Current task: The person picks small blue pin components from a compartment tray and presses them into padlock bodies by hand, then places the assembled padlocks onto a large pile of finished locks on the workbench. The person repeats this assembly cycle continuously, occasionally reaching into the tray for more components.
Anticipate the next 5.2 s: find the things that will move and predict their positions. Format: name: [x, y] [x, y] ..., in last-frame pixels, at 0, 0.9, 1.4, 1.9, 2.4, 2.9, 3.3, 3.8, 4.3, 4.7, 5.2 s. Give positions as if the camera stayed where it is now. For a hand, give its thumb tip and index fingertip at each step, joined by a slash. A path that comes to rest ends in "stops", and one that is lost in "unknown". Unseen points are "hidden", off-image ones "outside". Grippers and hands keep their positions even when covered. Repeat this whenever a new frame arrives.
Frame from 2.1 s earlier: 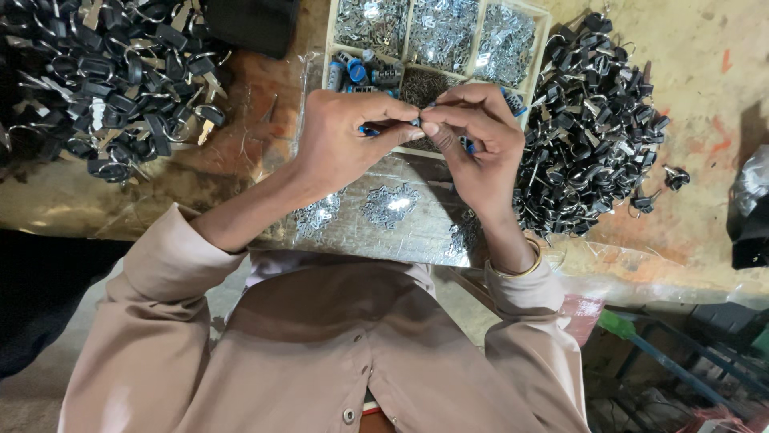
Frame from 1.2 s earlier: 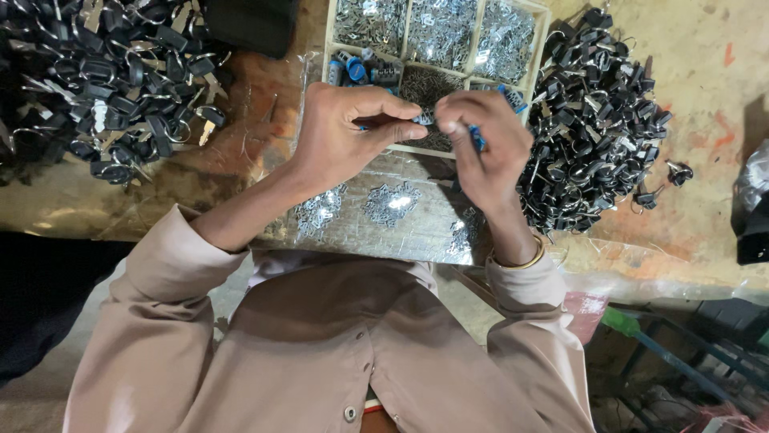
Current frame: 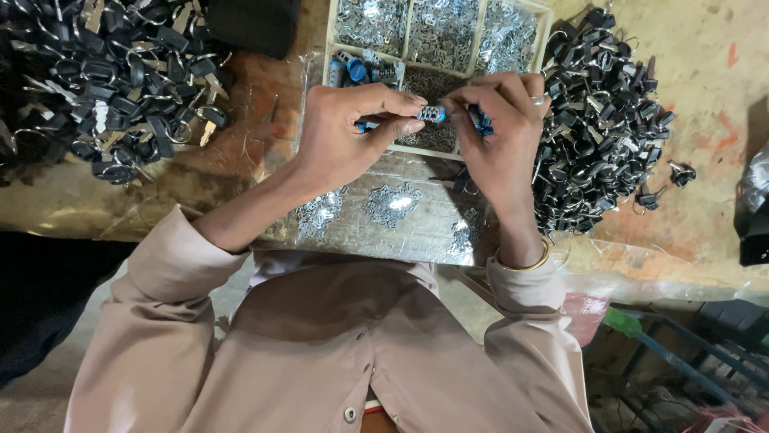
grey lock cylinder with blue cap: [431, 114] [429, 114] [431, 112] [430, 111] [424, 111] [423, 118] [350, 249] [346, 266] [357, 263] [357, 260] [366, 260]
left hand: [416, 121]/[415, 105] [417, 122]/[418, 109] [415, 121]/[415, 106] [416, 120]/[416, 105] [414, 120]/[414, 107] [407, 130]/[405, 115] [339, 258]/[332, 243] [339, 275]/[334, 260] [350, 272]/[347, 259] [350, 270]/[346, 257] [359, 271]/[356, 257]
right hand: [449, 106]/[455, 97] [440, 118]/[435, 101] [439, 119]/[443, 108] [452, 106]/[454, 101] [439, 112]/[443, 102] [471, 171]/[475, 158] [400, 269]/[421, 260] [392, 276]/[422, 246] [396, 274]/[415, 243] [413, 285]/[404, 275] [389, 270]/[392, 264]

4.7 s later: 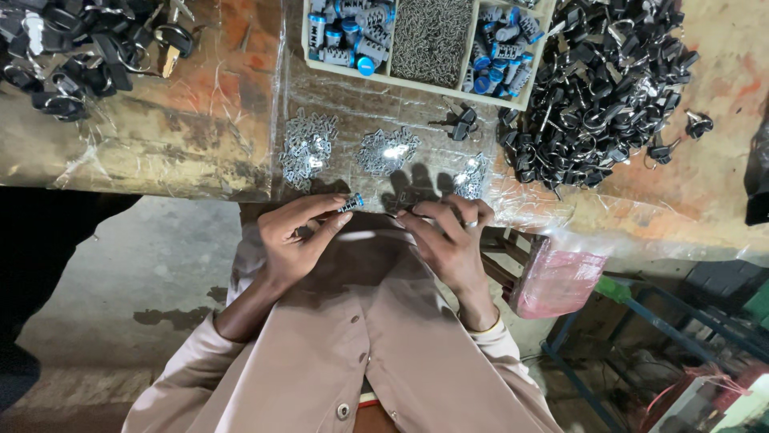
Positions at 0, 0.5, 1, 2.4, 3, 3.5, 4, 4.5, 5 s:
grey lock cylinder with blue cap: [351, 203] [361, 203] [364, 205] [368, 204] [351, 207] [328, 203] [363, 203] [371, 204] [364, 204]
left hand: [343, 214]/[338, 199] [353, 215]/[349, 199] [354, 219]/[352, 210] [357, 217]/[356, 200] [338, 220]/[340, 208] [321, 218]/[314, 202] [354, 219]/[352, 202] [353, 221]/[358, 211] [355, 218]/[351, 201]
right hand: [412, 233]/[403, 220] [387, 213]/[389, 206] [375, 216]/[379, 210] [395, 223]/[393, 213] [358, 218]/[362, 205] [373, 218]/[366, 204] [395, 209]/[396, 201] [375, 218]/[388, 202] [396, 224]/[396, 215]

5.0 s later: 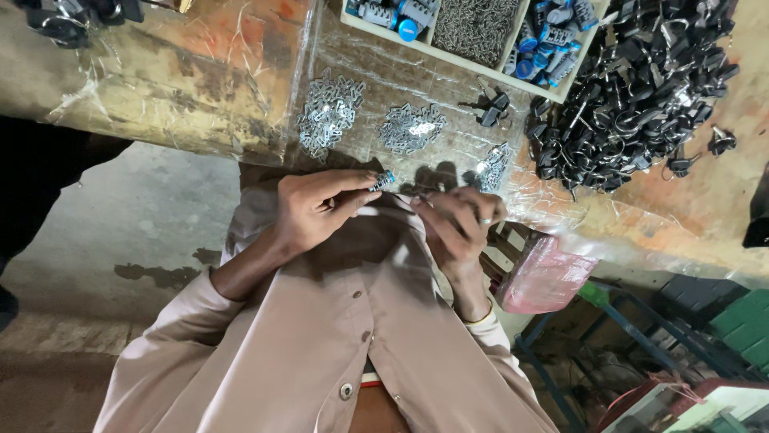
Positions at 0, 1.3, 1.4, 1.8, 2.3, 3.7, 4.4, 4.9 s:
grey lock cylinder with blue cap: [382, 182] [376, 181] [378, 180] [381, 181] [381, 182] [390, 200] [386, 197] [408, 225]
black-headed keys on a ring: [491, 108] [491, 108] [491, 108] [491, 108] [491, 108] [491, 108] [458, 191] [448, 222]
left hand: [371, 195]/[370, 177] [366, 194]/[364, 176] [368, 195]/[366, 177] [363, 195]/[366, 181] [369, 195]/[368, 177] [370, 207]/[376, 201] [376, 200]/[383, 186] [387, 221]/[386, 198]
right hand: [412, 206]/[414, 197] [404, 200]/[407, 193] [402, 198]/[405, 194] [383, 196]/[399, 184] [435, 200]/[464, 175] [378, 216]/[394, 195] [449, 200]/[464, 180] [436, 229]/[444, 208]

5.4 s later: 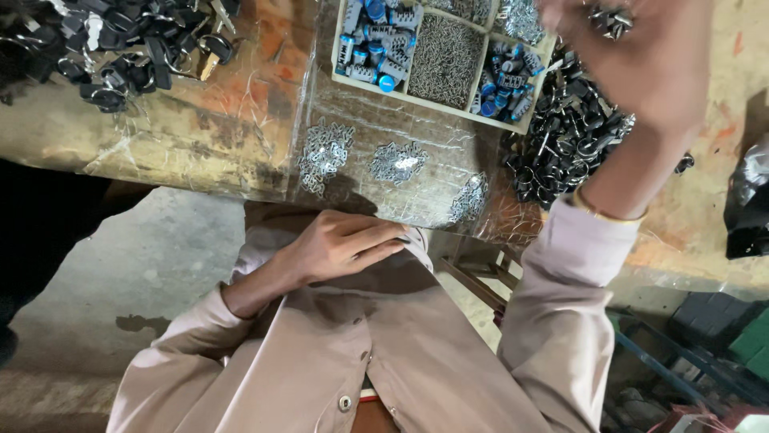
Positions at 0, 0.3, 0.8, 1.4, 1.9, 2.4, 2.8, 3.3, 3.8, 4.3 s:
grey lock cylinder with blue cap: hidden hidden hidden hidden [423, 61] [429, 35] [427, 32] [423, 31] stops
black-headed keys on a ring: hidden hidden hidden [510, 148] [457, 153] stops
left hand: [396, 247]/[399, 229] [389, 212]/[393, 198] [474, 95]/[487, 76] [496, 68]/[529, 55] [423, 70]/[430, 41] [419, 48]/[423, 12] [422, 45]/[426, 10] [420, 45]/[422, 16] stops
right hand: [546, 50]/[564, 16] [543, 153]/[556, 124] [550, 167]/[561, 156] [511, 160]/[516, 152] [463, 121]/[468, 103] [462, 51]/[464, 34] [449, 39]/[452, 22] [446, 38]/[447, 18] [443, 44]/outside [444, 39]/outside

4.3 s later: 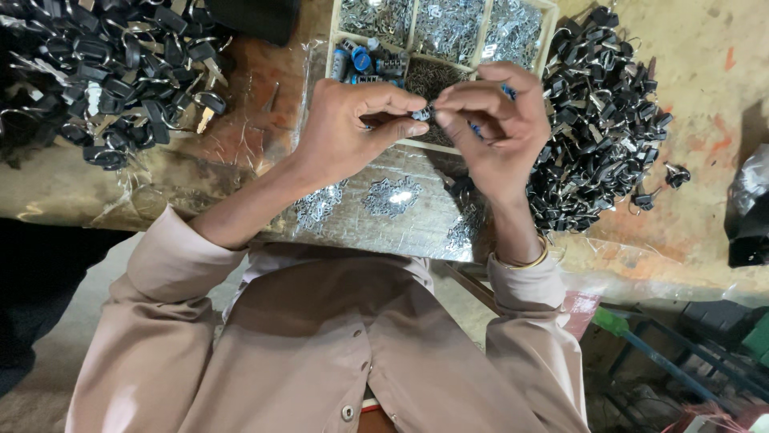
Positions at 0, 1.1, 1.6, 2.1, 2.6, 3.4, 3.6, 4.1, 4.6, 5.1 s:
grey lock cylinder with blue cap: [422, 114] [427, 107] [425, 112] [428, 114] [420, 112] [425, 109] [426, 109] [425, 111] [426, 116] [393, 192]
left hand: [418, 126]/[420, 102] [415, 115]/[421, 90] [417, 121]/[418, 98] [417, 123]/[417, 103] [414, 120]/[412, 102] [412, 118]/[410, 102] [413, 119]/[410, 104] [415, 122]/[413, 104] [414, 123]/[412, 110] [375, 200]/[372, 187]
right hand: [440, 113]/[484, 69] [451, 96]/[460, 90] [436, 106]/[442, 97] [443, 108]/[442, 101] [434, 116]/[434, 100] [447, 109]/[449, 101] [446, 101]/[452, 96] [442, 114]/[446, 101] [478, 139]/[478, 121] [452, 232]/[463, 220]

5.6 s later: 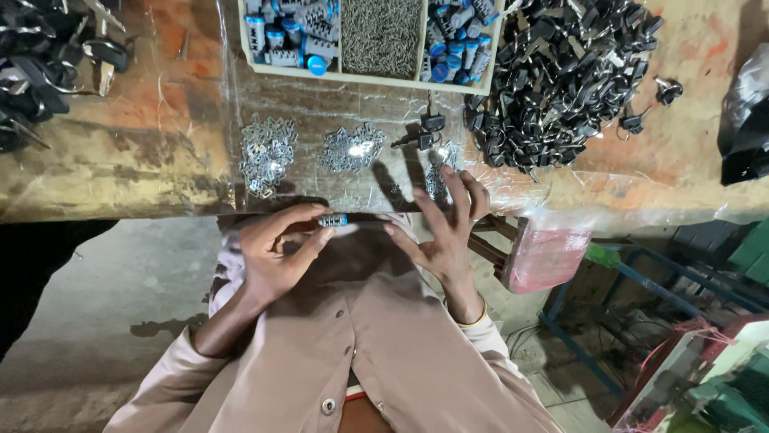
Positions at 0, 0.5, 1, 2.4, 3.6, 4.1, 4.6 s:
right hand: [387, 222]/[416, 192] [388, 230]/[393, 222] [350, 217]/[364, 206] [375, 229]/[368, 217] [345, 210]/[349, 192] [363, 226]/[363, 221] [338, 220]/[355, 191]

